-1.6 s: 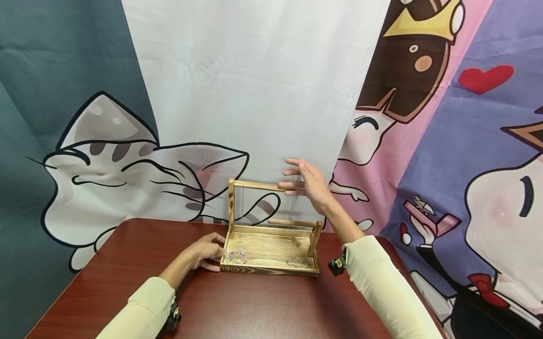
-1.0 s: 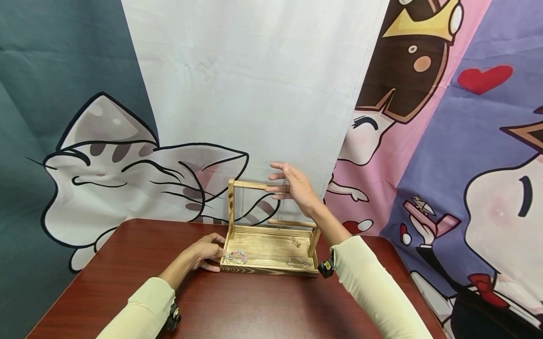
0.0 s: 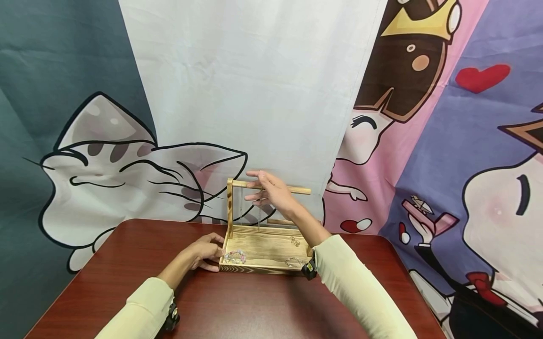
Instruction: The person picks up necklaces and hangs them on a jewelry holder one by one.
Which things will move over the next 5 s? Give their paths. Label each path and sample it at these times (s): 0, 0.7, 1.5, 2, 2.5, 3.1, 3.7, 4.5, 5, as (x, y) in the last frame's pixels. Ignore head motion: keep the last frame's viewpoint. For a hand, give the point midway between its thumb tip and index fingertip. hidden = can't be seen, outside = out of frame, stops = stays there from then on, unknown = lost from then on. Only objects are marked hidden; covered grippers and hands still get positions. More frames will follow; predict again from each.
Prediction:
right hand: (252, 172) (244, 186) (249, 196) (254, 201) (250, 209) (247, 224) (258, 235) (281, 238) (286, 240)

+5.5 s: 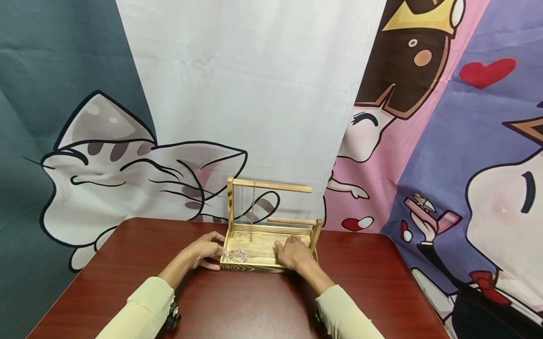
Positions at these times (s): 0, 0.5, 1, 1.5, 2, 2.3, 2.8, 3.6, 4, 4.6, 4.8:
right hand: (284, 241) (263, 242) (255, 243) (266, 240) (268, 240) (267, 244) (271, 243) (276, 243) (276, 243) (276, 235) (277, 236)

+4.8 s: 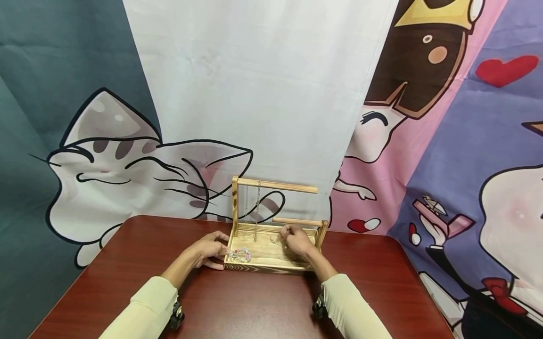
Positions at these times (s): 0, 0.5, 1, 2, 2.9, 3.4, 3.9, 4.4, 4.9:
thin necklace with small pendant: (277, 238) (278, 239) (276, 239) (283, 247) (289, 239) (295, 227) (302, 214) (315, 204) (319, 200)
right hand: (282, 236) (279, 234) (277, 236) (277, 223) (285, 206) (293, 196) (301, 182) (314, 168) (319, 166)

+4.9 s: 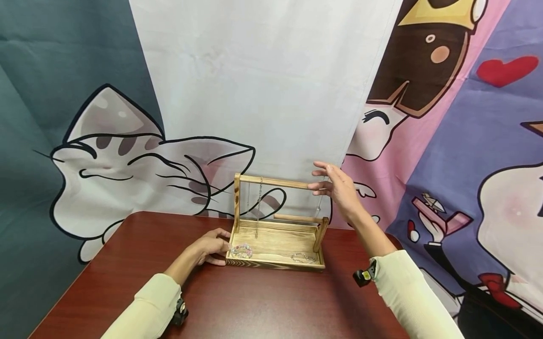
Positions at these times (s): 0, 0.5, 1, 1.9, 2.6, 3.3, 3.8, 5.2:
thin necklace with small pendant: (321, 198) (314, 199) (302, 202) (282, 203) (273, 204) stops
right hand: (321, 163) (313, 167) (299, 170) (276, 174) (265, 185) (266, 200) (269, 209) (288, 259)

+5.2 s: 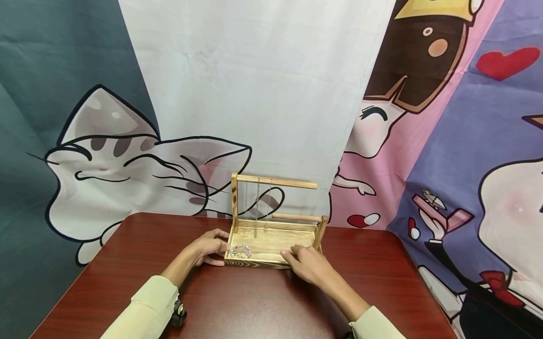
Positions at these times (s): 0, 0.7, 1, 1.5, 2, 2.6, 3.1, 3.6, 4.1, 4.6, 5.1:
silver chain necklace: hidden (297, 255) (292, 252) (285, 249) (279, 246) (281, 241) (280, 241) (285, 239) (285, 241) (294, 248) (293, 249)
right hand: (287, 259) (292, 267) (284, 259) (273, 252) (272, 246) (286, 239) (287, 246) (287, 230) (285, 235) (282, 235) (279, 226)

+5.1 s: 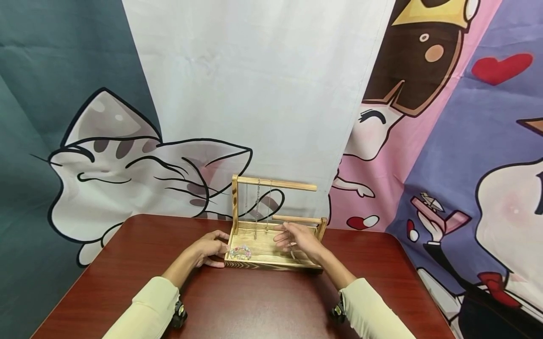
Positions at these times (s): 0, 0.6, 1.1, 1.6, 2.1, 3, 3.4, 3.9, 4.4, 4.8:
silver chain necklace: (293, 250) (286, 246) (289, 238) (291, 226) (295, 219) (306, 204) (310, 197) (319, 193) (314, 194) (301, 198)
right hand: (279, 227) (278, 219) (282, 207) (286, 197) (290, 189) (302, 170) (309, 162) (317, 157) (311, 161) (299, 165)

